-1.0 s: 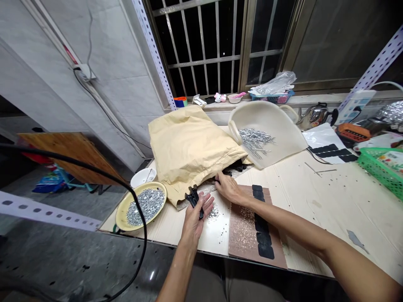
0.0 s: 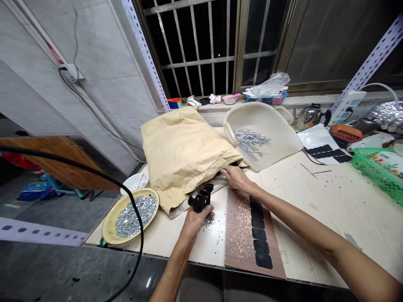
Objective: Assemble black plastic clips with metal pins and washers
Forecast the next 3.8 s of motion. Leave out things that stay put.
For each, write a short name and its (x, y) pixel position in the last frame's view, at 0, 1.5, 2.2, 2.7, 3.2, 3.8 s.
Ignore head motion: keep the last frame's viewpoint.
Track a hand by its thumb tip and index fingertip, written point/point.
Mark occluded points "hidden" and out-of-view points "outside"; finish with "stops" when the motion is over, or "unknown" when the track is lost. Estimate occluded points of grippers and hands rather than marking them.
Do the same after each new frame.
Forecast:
bunch of black plastic clips: (201, 198) (214, 187) (220, 189) (194, 192) (176, 196) (171, 197)
left hand: (212, 207)/(209, 202) (229, 190)/(225, 187) (234, 195)/(227, 190) (212, 196)/(206, 191) (197, 201)/(191, 195) (193, 204)/(190, 198)
right hand: (222, 173)/(221, 177) (257, 148)/(254, 147) (242, 175)/(239, 171) (232, 176)/(228, 173) (216, 198)/(218, 201) (219, 187)/(218, 189)

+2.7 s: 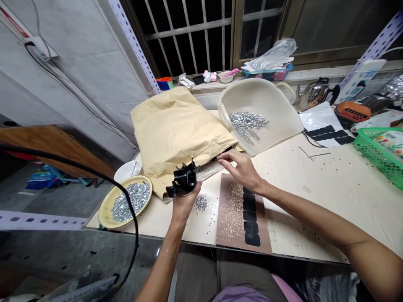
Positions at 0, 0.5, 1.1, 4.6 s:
bunch of black plastic clips: (183, 180) (164, 184) (157, 186) hidden
thin metal pin: (306, 154) (306, 154) (306, 154) (286, 162)
left hand: (201, 184)/(195, 179) (185, 188)/(180, 183) (180, 192)/(178, 186) unknown
right hand: (221, 163)/(217, 160) (208, 184)/(210, 187) (211, 173)/(210, 175) (296, 165)/(290, 163)

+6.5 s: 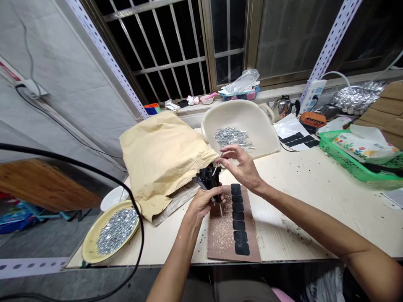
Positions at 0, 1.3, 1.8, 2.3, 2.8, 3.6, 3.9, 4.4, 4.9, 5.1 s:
bunch of black plastic clips: (210, 180) (203, 175) (201, 176) (203, 178) (202, 179) (194, 179) (193, 178) (186, 178) (200, 178) (200, 180)
left hand: (224, 189)/(222, 186) (215, 181)/(211, 178) (208, 182)/(205, 179) (212, 185)/(210, 182) (214, 185)/(209, 177) (206, 183)/(201, 181) (202, 180)/(198, 178) (199, 182)/(197, 182) (200, 189)/(200, 184) (199, 189)/(200, 182)
right hand: (221, 161)/(223, 152) (229, 155)/(227, 153) (240, 148)/(237, 151) (221, 143)/(218, 131) (203, 161)/(201, 153) (229, 154)/(232, 157) (232, 165)/(233, 163) (237, 156)/(237, 157) (198, 166)/(199, 169) (193, 175)/(193, 173)

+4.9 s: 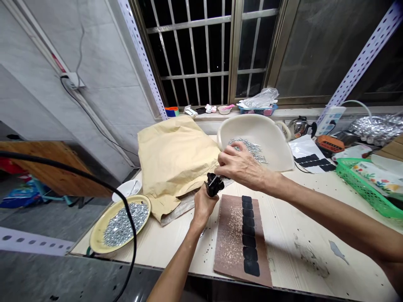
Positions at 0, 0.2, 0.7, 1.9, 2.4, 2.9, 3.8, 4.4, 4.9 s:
bunch of black plastic clips: (214, 184) (214, 186) (215, 179) (228, 171) (220, 174) (219, 178) (222, 182) (233, 172) (248, 178)
left hand: (212, 195)/(213, 190) (213, 194)/(213, 188) (224, 183)/(223, 178) (231, 182)/(229, 176) (229, 181)/(225, 177) (218, 177)/(215, 182) (214, 182)/(208, 189) (238, 173)/(236, 171) (247, 187)/(250, 172)
right hand: (220, 172)/(220, 174) (214, 180)/(214, 177) (220, 174)/(214, 169) (230, 170)/(228, 165) (224, 180)/(221, 173) (229, 179)/(227, 173) (235, 184)/(234, 176) (236, 166)/(228, 166) (264, 171)/(256, 172)

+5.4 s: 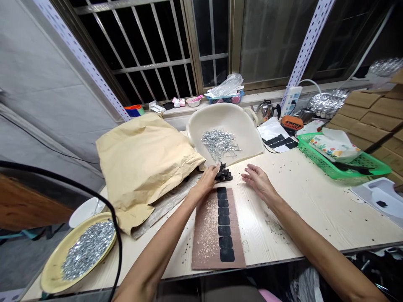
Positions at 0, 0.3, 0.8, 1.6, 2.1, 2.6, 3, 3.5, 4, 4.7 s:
black plastic clip with pin: hidden (256, 220) (235, 211) (219, 217) (225, 218) (228, 218) (230, 217) (231, 217) (239, 217) (246, 202)
left hand: (223, 179)/(224, 166) (251, 209)/(267, 199) (176, 224)/(180, 222) (181, 220)/(184, 219) (186, 219)/(187, 217) (194, 217)/(196, 214) (196, 217)/(197, 214) (199, 217)/(200, 214) (210, 214)/(211, 212) (207, 209)/(203, 199)
right hand: (246, 168)/(247, 166) (230, 186)/(228, 185) (223, 208)/(223, 198) (198, 222)/(192, 217) (201, 221)/(198, 217) (206, 218)/(208, 217) (206, 219)/(209, 217) (208, 219)/(210, 217) (218, 216)/(217, 215) (229, 213)/(230, 214)

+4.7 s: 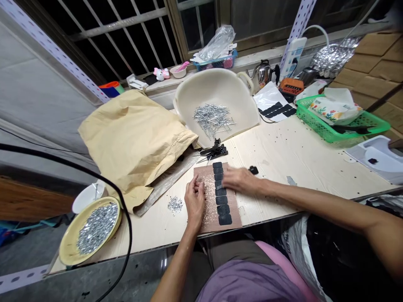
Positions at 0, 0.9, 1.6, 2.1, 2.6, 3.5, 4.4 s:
black plastic clip with pin: (241, 173) (241, 172) (262, 169) stops
black plastic clip with pin: hidden hidden hidden (214, 154) (207, 193) (207, 196) (218, 192)
left hand: (202, 183)/(198, 175) (200, 183)/(197, 175) (178, 172)/(181, 169) (168, 214)/(170, 212) (172, 219)/(175, 214) (179, 205)/(181, 203) (185, 201)/(187, 197)
right hand: (224, 185)/(226, 186) (224, 179)/(226, 181) (199, 156)/(202, 156) (199, 155)/(200, 155) (193, 200)/(187, 197) (192, 202)/(188, 200) (197, 198)/(197, 197)

